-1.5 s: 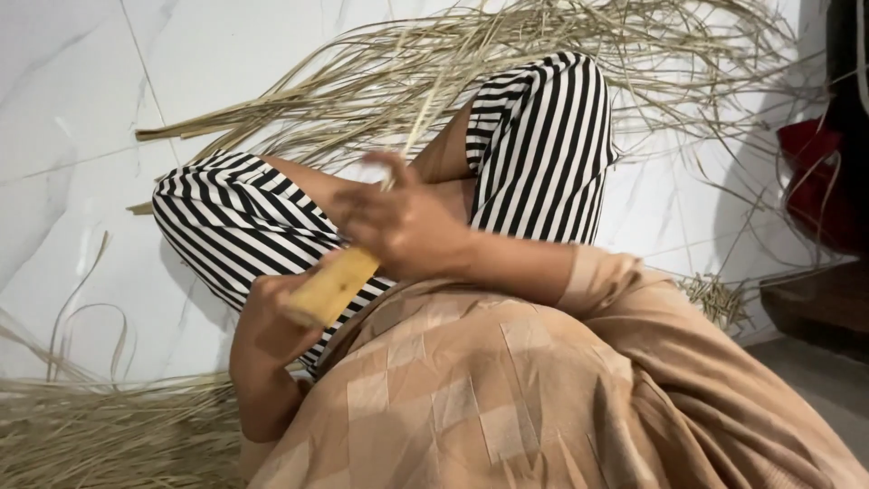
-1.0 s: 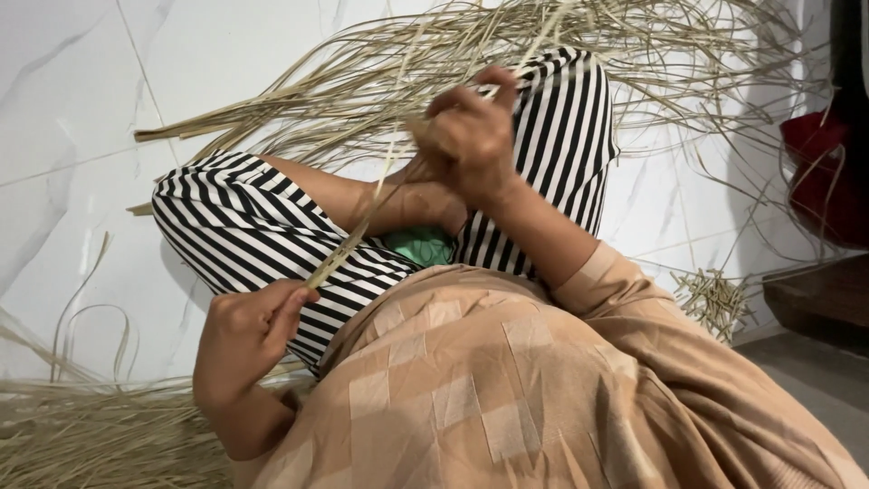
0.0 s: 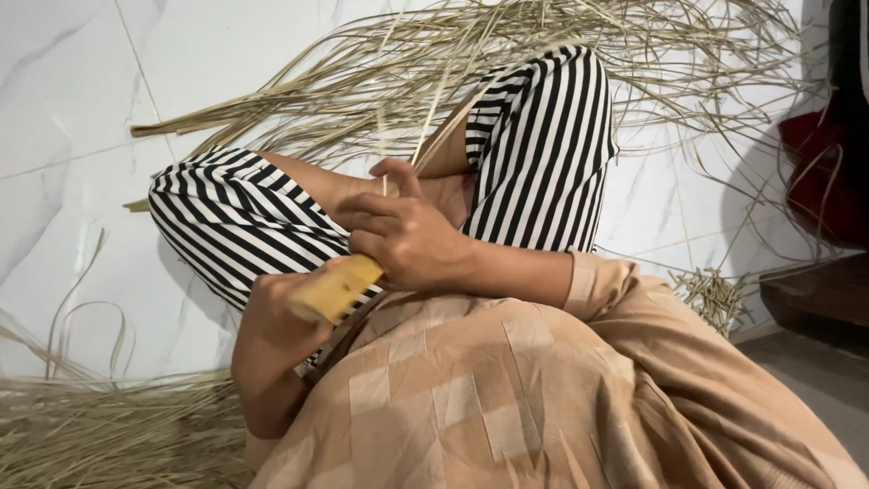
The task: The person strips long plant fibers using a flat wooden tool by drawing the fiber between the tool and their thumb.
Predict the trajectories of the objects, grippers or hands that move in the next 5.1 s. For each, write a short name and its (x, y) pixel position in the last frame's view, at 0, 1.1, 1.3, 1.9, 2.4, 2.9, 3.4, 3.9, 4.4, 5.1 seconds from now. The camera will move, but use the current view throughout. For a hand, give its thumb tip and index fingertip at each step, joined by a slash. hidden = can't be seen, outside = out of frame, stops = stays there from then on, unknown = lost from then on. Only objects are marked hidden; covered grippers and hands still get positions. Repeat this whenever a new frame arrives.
flat wooden stripping tool: (342, 285) (527, 20) (449, 65) (356, 192) (446, 48) (348, 266) (401, 196) (523, 23) (363, 261) (626, 22)
small bunch of long plant fibers: (387, 190) (345, 217) (323, 203) (403, 173) (404, 199) (406, 163) (396, 232) (388, 190) (395, 138) (351, 198)
left hand: (340, 286)/(338, 270) (209, 343)/(220, 349) (208, 294)/(185, 255) (371, 216)/(377, 231) (365, 271)/(365, 295) (358, 258)/(350, 245) (385, 247)/(387, 272) (321, 271)/(340, 281) (352, 267)/(343, 281) (167, 339)/(174, 338)
right hand: (345, 250)/(353, 245) (509, 8)/(515, 42) (439, 57)/(446, 74) (361, 184)/(388, 187) (449, 43)/(443, 45) (341, 224)/(357, 208) (380, 165)/(403, 174) (503, 1)/(509, 38) (338, 225)/(371, 223) outside/(602, 45)

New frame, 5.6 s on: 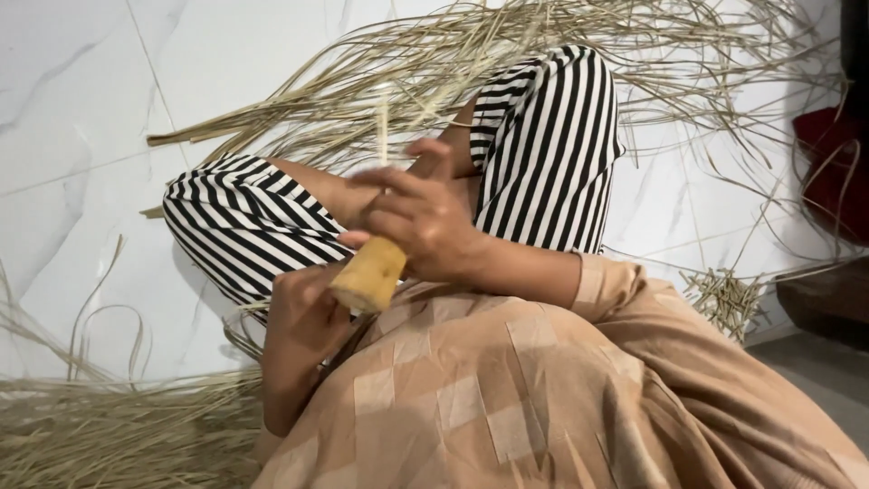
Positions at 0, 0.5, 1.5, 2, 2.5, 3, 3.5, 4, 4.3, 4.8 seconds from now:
flat wooden stripping tool: (373, 270) (577, 59) (598, 44) (411, 200) (570, 59) (431, 177) (635, 41) (361, 250) (471, 114) (408, 182)
small bunch of long plant fibers: (383, 163) (351, 218) (330, 226) (370, 254) (337, 208) (370, 247) (391, 200) (414, 154) (360, 223) (350, 248)
left hand: (342, 280)/(365, 270) (240, 320)/(256, 333) (233, 298)/(257, 304) (331, 279)/(335, 290) (261, 273)/(284, 286) (318, 274)/(334, 291) (249, 289)/(270, 300) (320, 277)/(324, 281) (278, 273)/(296, 287) (297, 266)/(327, 273)
right hand: (353, 218)/(363, 228) (601, 37)/(556, 63) (559, 37)/(550, 69) (383, 212)/(395, 204) (529, 52)/(537, 62) (410, 163)/(415, 156) (595, 23)/(580, 63) (348, 226)/(366, 222) (446, 111)/(446, 118) (413, 167)/(418, 169)

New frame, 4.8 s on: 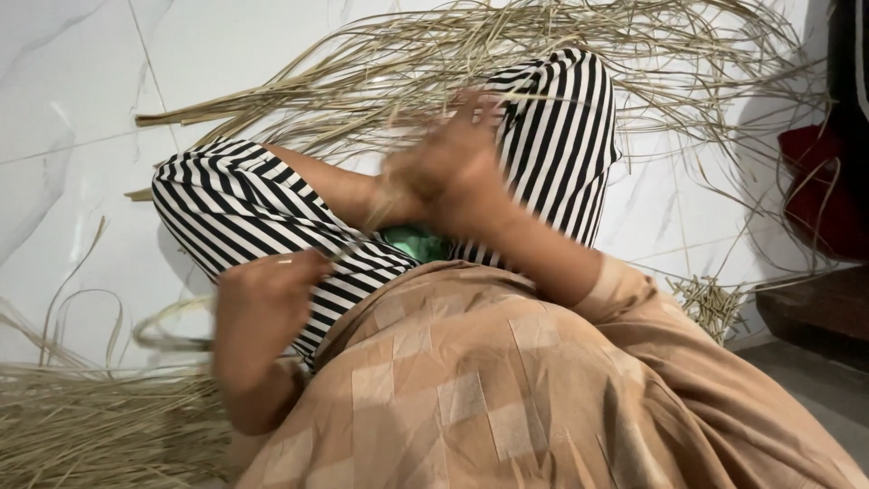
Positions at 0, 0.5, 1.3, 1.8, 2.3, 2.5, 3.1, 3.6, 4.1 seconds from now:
flat wooden stripping tool: (414, 183) (469, 113) (379, 219) (538, 64) (379, 226) (397, 179) (632, 21) (506, 125) (382, 227)
small bunch of long plant fibers: (353, 247) (350, 231) (352, 251) (374, 203) (350, 257) (340, 238) (362, 174) (241, 188) (348, 213)
left hand: (299, 264)/(330, 273) (275, 264)/(295, 279) (319, 262)/(323, 275) (243, 267)/(265, 285) (309, 257)/(327, 270) (286, 259)/(294, 274) (159, 271)/(175, 269) (102, 296)/(124, 292) (340, 230)/(324, 248)
right hand: (420, 168)/(424, 171) (441, 125)/(452, 99) (361, 219)/(370, 210) (511, 61)/(508, 92) (370, 190)/(306, 190) (352, 207)/(375, 192) (601, 1)/(607, 60) outside/(675, 3) (388, 238)/(364, 182)

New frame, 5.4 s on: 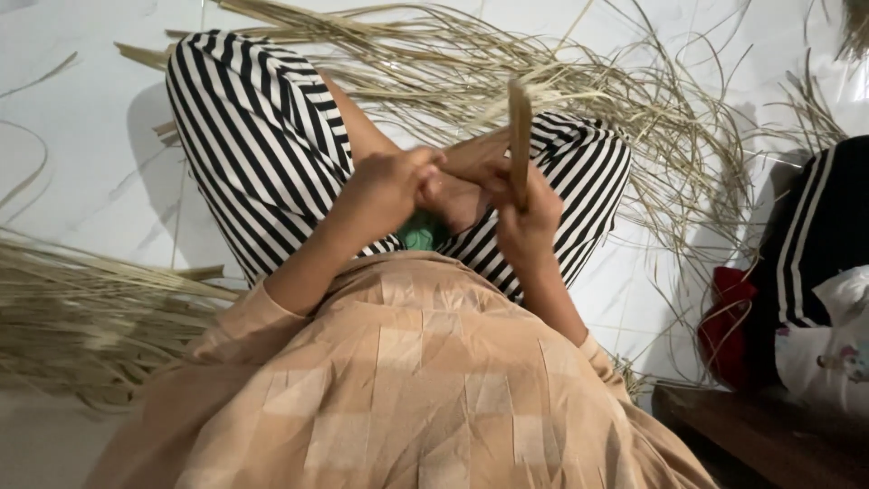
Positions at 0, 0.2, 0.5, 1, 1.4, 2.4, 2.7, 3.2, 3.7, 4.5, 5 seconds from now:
flat wooden stripping tool: (519, 152) (453, 241) (502, 204) (603, 154) (512, 136) (526, 146) (595, 109) (496, 164) (565, 125) (616, 120) (534, 178)
small bunch of long plant fibers: (455, 177) (455, 185) (458, 175) (472, 172) (449, 189) (433, 189) (407, 157) (428, 201) (438, 174) (444, 173) (417, 185)
left hand: (437, 179)/(444, 171) (449, 202)/(445, 203) (437, 181)/(446, 203) (434, 194)/(434, 182) (432, 199)/(416, 204) (376, 198)/(384, 210) (327, 178)/(319, 204) (400, 216)/(397, 229) (383, 205)/(363, 226) (351, 181)/(324, 219) (348, 195)/(341, 219)
right hand: (499, 175)/(500, 160) (463, 176)/(460, 154) (490, 160)/(476, 164) (534, 175)/(506, 171) (467, 155)/(470, 174) (499, 150)/(496, 164) (539, 125)/(533, 146) (453, 151)/(463, 166) (513, 132)/(502, 155) (559, 118)/(543, 150) (493, 156)/(481, 162)

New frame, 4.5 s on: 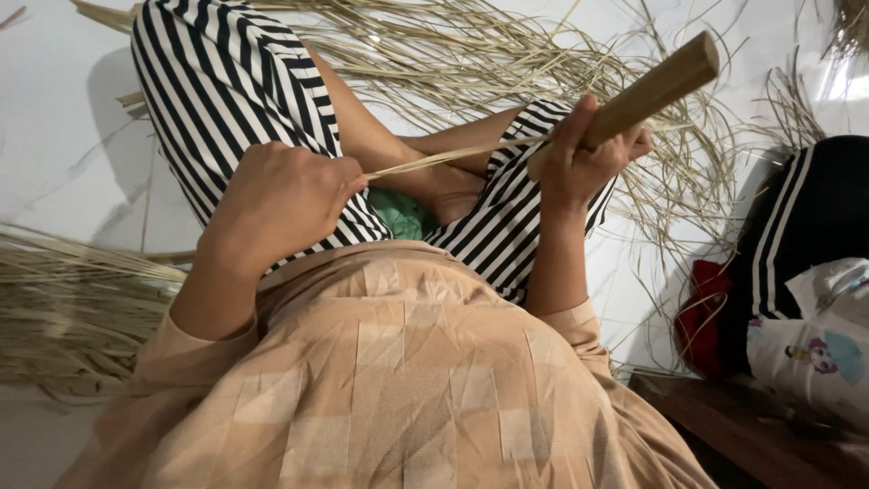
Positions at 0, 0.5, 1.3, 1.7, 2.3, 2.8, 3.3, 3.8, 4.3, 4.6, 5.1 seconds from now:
flat wooden stripping tool: (627, 109) (544, 167) (517, 133) (708, 87) (518, 152) (735, 100) (467, 178) (477, 170) (590, 115) (644, 114) (376, 225)
small bunch of long plant fibers: (448, 158) (421, 170) (406, 162) (451, 147) (427, 175) (436, 89) (431, 181) (426, 173) (492, 185) (499, 185) (507, 147)
left hand: (350, 163)/(321, 203) (347, 178)/(338, 203) (328, 157)/(315, 190) (321, 159)/(278, 195) (366, 189)/(365, 196) (334, 148)/(319, 164) (410, 201)/(400, 211) (405, 204)/(400, 196) (435, 227)/(431, 229) (426, 225)/(418, 232) (393, 226)/(385, 211)
right hand: (569, 105)/(549, 138) (503, 142)/(489, 147) (482, 141)/(487, 148) (666, 81)/(636, 101) (505, 112)/(532, 104) (546, 158)/(590, 61) (447, 163)/(456, 163) (484, 177)/(480, 138) (588, 83)/(574, 101) (645, 91)/(618, 102) (419, 191)/(422, 202)

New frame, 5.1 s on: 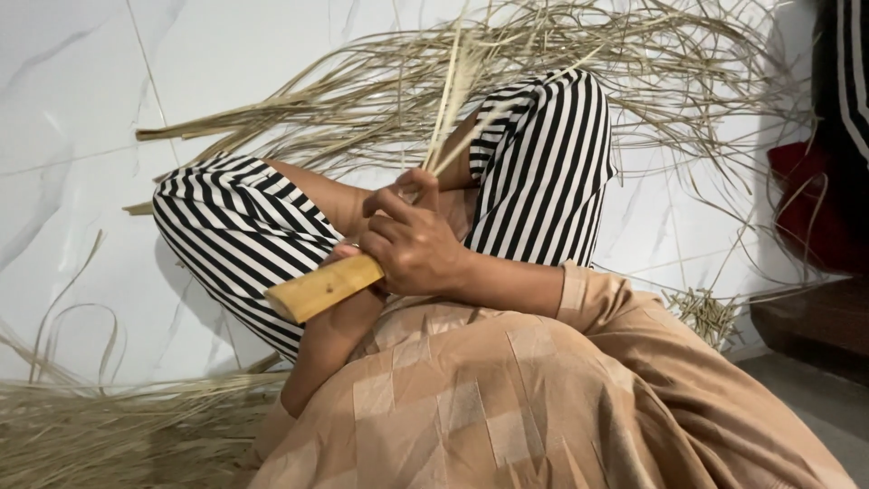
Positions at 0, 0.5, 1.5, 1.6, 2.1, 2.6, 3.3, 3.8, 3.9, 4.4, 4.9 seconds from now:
flat wooden stripping tool: (333, 285) (380, 221) (455, 113) (493, 55) (376, 261) (468, 125) (453, 151) (387, 271) (425, 219) (421, 250) (536, 94)
small bunch of long plant fibers: (434, 156) (452, 147) (416, 223) (428, 212) (399, 244) (421, 225) (412, 228) (428, 168) (393, 246) (392, 250) (394, 222)
left hand: (380, 267)/(367, 258) (396, 252)/(398, 268) (398, 273)/(402, 300) (398, 278)/(401, 309) (394, 262)/(386, 284) (394, 282)/(390, 320) (382, 282)/(388, 307) (388, 280)/(381, 276) (379, 272)/(382, 293) (388, 267)/(373, 285) (324, 297)/(319, 328)
right hand: (353, 241)/(370, 245) (377, 215)/(400, 203) (447, 78)/(438, 92) (482, 40)/(492, 83) (400, 174)/(408, 184) (446, 103)/(457, 110) (442, 130)/(445, 150) (365, 239)/(376, 230) (400, 202)/(398, 195) (420, 187)/(416, 192) (503, 82)/(509, 86)

